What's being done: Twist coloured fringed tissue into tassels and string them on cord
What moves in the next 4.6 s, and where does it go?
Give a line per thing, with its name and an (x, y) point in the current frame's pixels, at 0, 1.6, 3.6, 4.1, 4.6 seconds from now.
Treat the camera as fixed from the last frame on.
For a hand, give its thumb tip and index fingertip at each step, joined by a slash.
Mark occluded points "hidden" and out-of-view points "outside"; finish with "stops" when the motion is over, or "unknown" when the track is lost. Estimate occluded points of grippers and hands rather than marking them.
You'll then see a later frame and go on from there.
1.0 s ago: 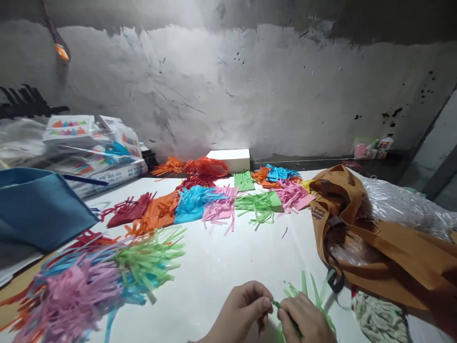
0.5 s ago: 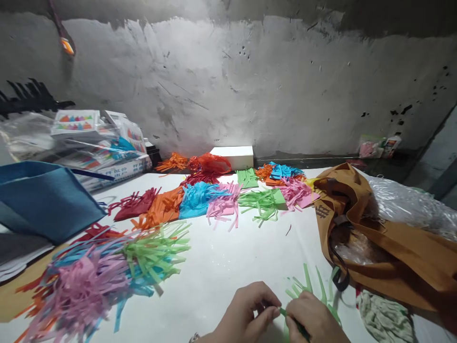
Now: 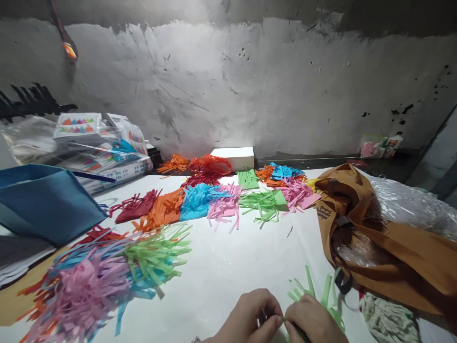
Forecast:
green tissue tassel: (308, 305) (308, 305) (166, 225) stops
pink fringed tissue stack: (298, 194) (298, 194) (298, 194) (293, 190) (279, 178)
left hand: (277, 324)/(278, 323) (285, 310)/(277, 317) (281, 203)/(279, 200) (302, 206)/(298, 201) (277, 170)/(274, 167)
right hand: (292, 318)/(294, 334) (290, 317)/(287, 327) (318, 206)/(316, 202) unknown

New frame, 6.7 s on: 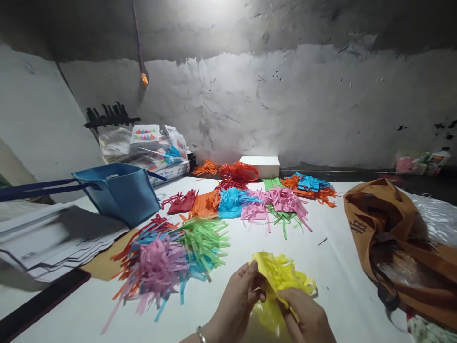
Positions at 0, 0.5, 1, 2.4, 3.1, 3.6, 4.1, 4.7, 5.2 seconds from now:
yellow fringed tissue stack: (278, 286) (286, 286) (285, 288) (271, 320) (286, 324) (286, 295) (318, 249) (339, 218) (339, 218)
yellow fringed tissue sheet: hidden hidden hidden hidden hidden (269, 300) (244, 257) (271, 265) (291, 275)
left hand: (260, 262)/(265, 273) (281, 298)/(276, 301) (273, 284)/(271, 293) (261, 284)/(256, 296) (280, 309)/(281, 279) (260, 264)/(259, 257) (234, 230)/(231, 226) (263, 260)/(270, 238) (286, 276)/(291, 268)
right hand: (280, 302)/(269, 300) (285, 295)/(282, 294) (295, 286)/(303, 302) (297, 302)/(295, 317) (295, 305)/(294, 313) (317, 270)/(312, 274) unknown

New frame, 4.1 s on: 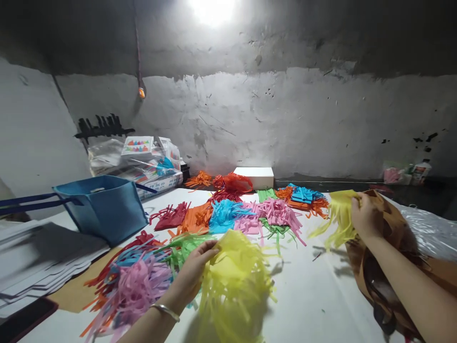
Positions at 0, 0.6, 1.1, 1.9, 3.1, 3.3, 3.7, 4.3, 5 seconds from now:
yellow fringed tissue stack: (310, 271) (334, 232) stops
yellow fringed tissue sheet: (234, 281) (262, 290) (283, 301) (301, 278) (290, 337) (290, 333) (286, 335) (282, 324) (279, 327)
left hand: (225, 249)/(221, 245) (254, 284)/(262, 258) (277, 303)/(284, 292) (261, 273)/(271, 258) outside/(289, 340) outside outside (259, 316)/(262, 323) (272, 340)/outside

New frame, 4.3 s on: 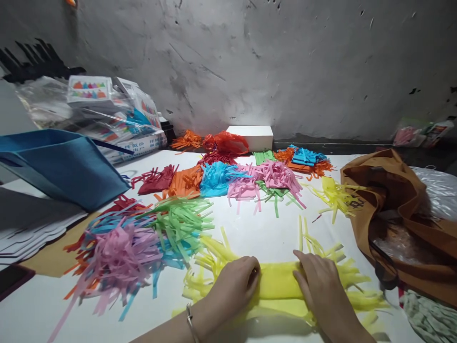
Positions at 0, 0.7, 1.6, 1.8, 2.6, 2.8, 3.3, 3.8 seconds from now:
yellow fringed tissue sheet: (277, 283) (275, 288) (273, 289) (273, 289) (270, 282) (267, 282) (273, 293) (275, 291)
left hand: (254, 275)/(257, 280) (267, 298)/(266, 303) (250, 291)/(251, 290) (257, 293)/(258, 303) (240, 279)/(246, 282) (242, 282)/(248, 280) (259, 298)/(256, 303) (251, 284)/(255, 292)
right hand: (297, 271)/(290, 260) (293, 301)/(282, 302) (298, 285)/(294, 292) (298, 298)/(286, 292) (292, 276)/(289, 279) (289, 288)/(280, 296) (291, 296)/(286, 310) (297, 284)/(295, 294)

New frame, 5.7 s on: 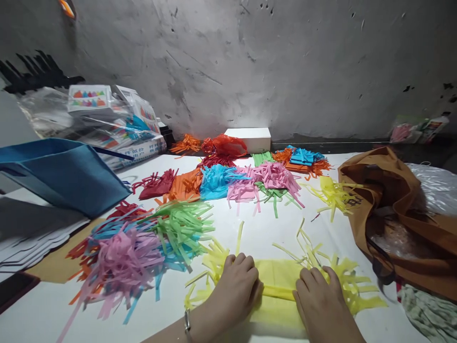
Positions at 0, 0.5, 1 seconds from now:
yellow fringed tissue sheet: (277, 292) (276, 295) (275, 303)
left hand: (258, 280)/(255, 289) (266, 290)/(266, 291) (267, 302)/(260, 310)
right hand: (301, 288)/(297, 295) (292, 291)/(286, 307) (290, 308)/(287, 315)

